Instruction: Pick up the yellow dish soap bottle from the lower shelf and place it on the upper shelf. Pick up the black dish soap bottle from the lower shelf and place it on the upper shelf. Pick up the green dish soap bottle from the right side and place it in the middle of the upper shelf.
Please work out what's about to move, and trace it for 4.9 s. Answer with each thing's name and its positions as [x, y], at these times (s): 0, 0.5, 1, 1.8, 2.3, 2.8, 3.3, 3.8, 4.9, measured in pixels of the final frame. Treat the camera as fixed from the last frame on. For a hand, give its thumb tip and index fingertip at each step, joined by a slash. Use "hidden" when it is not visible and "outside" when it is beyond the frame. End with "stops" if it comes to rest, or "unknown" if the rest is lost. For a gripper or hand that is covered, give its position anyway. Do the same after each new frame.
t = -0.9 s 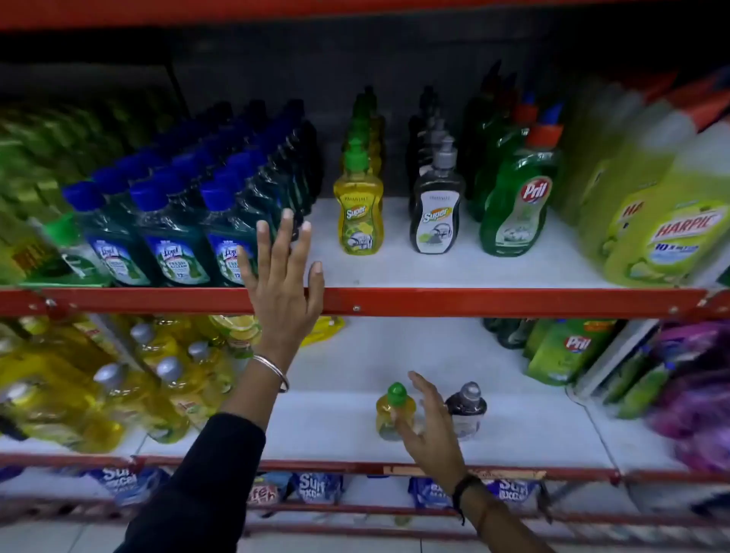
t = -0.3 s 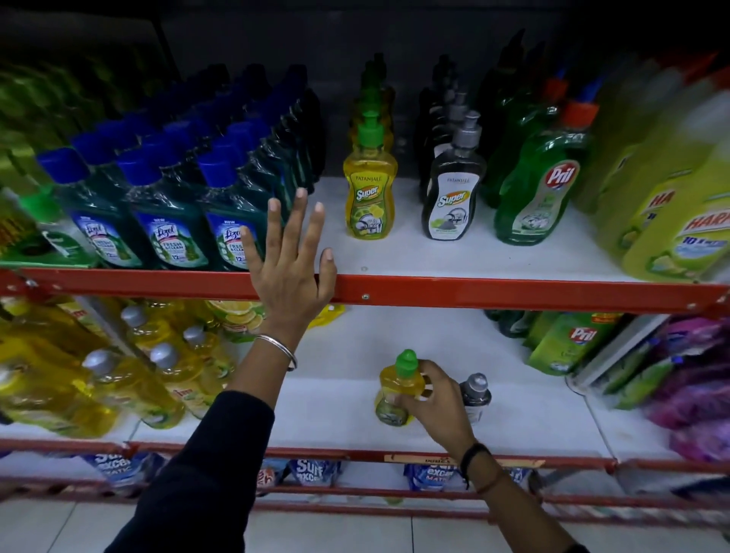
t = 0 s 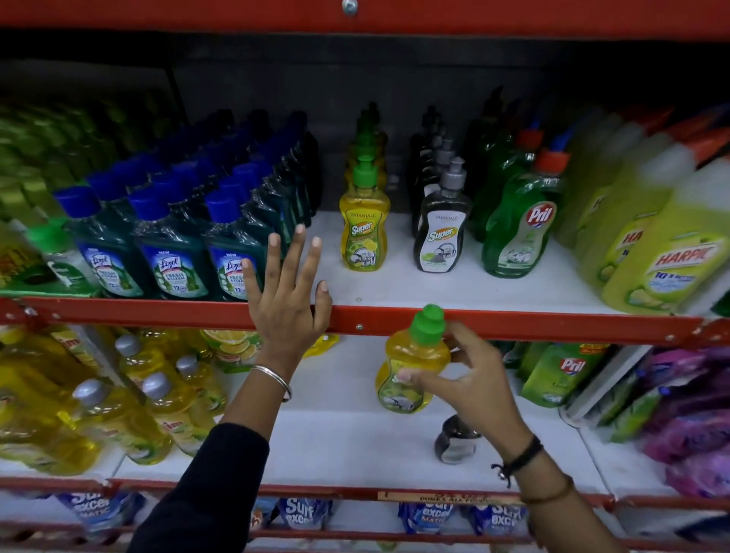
yellow dish soap bottle with green cap: [413, 364] [385, 243] [362, 250] [369, 250] stops
black dish soap bottle with grey cap: [457, 439] [457, 439] [457, 439] [461, 438] [463, 387] [484, 249] [453, 250] stops
left hand: [319, 274]/[309, 232] [319, 275]/[308, 233] [318, 276]/[307, 233] [315, 278]/[307, 236] [315, 276]/[304, 234] [318, 277]/[306, 235] [318, 277]/[306, 234] [446, 260]/[434, 210] [447, 268]/[438, 221]
right hand: [401, 375]/[417, 338] [365, 233]/[394, 212] [355, 245]/[383, 218] [462, 455]/[460, 422] [456, 396]/[464, 360] [470, 242]/[488, 220] [437, 242]/[451, 226] [721, 266]/outside outside

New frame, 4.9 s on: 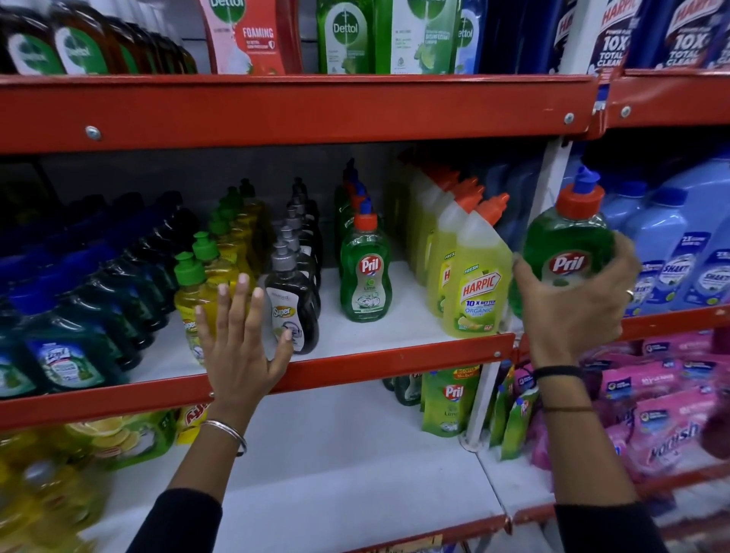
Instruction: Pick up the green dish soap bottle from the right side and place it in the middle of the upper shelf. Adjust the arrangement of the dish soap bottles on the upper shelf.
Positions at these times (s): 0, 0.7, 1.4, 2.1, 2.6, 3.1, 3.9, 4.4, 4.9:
yellow dish soap bottle with green cap: [196, 310] [196, 310] [196, 310] [196, 310] [196, 310] [196, 310] [185, 323] [175, 326] [176, 328]
black dish soap bottle with grey cap: [291, 304] [291, 304] [291, 304] [291, 304] [288, 309] [285, 313] [271, 314] stops
green Pril dish soap bottle: [565, 253] [375, 291] stops
left hand: [283, 323]/[253, 284] [284, 324]/[258, 283] [331, 289]/[329, 273] [299, 307]/[320, 288] [231, 289]/[261, 269] [225, 302]/[256, 274] [109, 310]/[173, 290] [92, 326]/[164, 304] [125, 322]/[164, 300]
right hand: [522, 250]/[614, 236] [334, 285]/[401, 265] [440, 294]/[395, 279] [405, 313]/[390, 290] [324, 305]/[313, 284] [336, 302]/[311, 285] [184, 342]/[218, 304] [218, 312]/[225, 304] [214, 310]/[220, 301]

